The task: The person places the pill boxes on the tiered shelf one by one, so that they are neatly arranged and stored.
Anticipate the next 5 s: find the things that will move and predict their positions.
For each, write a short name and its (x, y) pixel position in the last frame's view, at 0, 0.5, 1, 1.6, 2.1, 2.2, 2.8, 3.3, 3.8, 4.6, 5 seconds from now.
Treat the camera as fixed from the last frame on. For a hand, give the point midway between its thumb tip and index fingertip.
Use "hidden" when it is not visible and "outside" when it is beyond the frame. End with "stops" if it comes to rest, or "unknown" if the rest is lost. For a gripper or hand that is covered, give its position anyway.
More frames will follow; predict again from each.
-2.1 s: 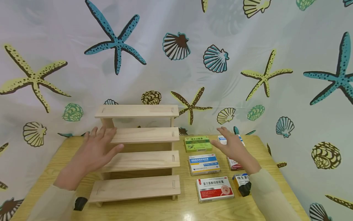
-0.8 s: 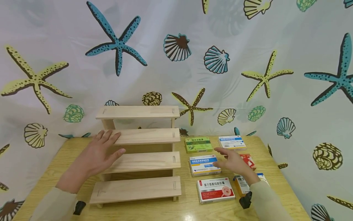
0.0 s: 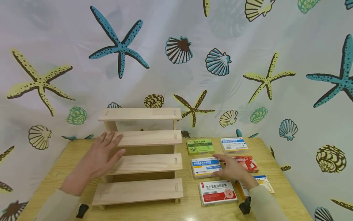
blue and white pill box with yellow stripe: (206, 168) (206, 168) (206, 167) (206, 168) (206, 167) (206, 166) (205, 153) (206, 143) (208, 130) (189, 114) (176, 111)
right hand: (199, 158) (199, 158) (200, 158) (200, 161) (200, 160) (200, 159) (200, 149) (201, 140) (203, 130) (187, 115) (175, 112)

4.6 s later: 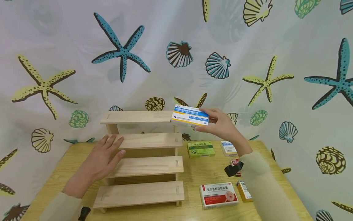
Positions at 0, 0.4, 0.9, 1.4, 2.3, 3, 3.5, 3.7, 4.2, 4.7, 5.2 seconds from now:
blue and white pill box with yellow stripe: (190, 117) (177, 113) (160, 113) (146, 114) (128, 112) (126, 114) stops
right hand: (188, 117) (176, 114) (160, 113) (148, 113) (132, 112) (128, 113) (128, 113) (128, 113) (133, 107) (166, 105) (186, 115)

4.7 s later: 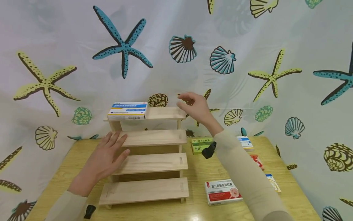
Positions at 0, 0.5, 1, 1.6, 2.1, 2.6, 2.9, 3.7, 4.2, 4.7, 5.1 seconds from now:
right hand: (169, 102) (189, 112) (194, 119) (195, 126) (196, 132) (196, 136) (196, 138) (195, 140) (192, 144) stops

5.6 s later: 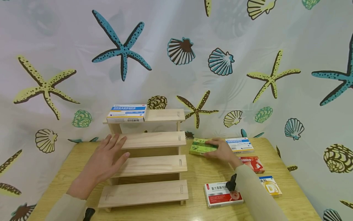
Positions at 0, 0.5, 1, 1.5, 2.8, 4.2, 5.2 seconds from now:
green pill box: (204, 147) (202, 138) (204, 127) (204, 117) (185, 111) (168, 110) (166, 111)
right hand: (192, 144) (191, 136) (194, 127) (194, 118) (177, 112) (162, 109) (160, 111)

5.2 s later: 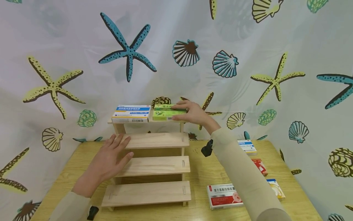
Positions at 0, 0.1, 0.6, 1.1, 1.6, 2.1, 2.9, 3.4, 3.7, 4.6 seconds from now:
right hand: (163, 112) (164, 112) (167, 110) (180, 111) (190, 123) (198, 136) (209, 159) (210, 171) (210, 175) (211, 183)

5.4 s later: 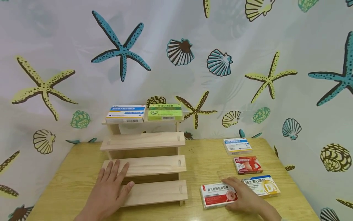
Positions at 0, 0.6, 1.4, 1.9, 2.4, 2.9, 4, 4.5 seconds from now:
white and red pill box: (220, 195) (216, 190) (215, 176) (215, 165) (207, 156) (198, 151) (176, 148) (166, 146)
right hand: (209, 185) (206, 182) (205, 171) (205, 161) (199, 153) (191, 149) (173, 146) (165, 145)

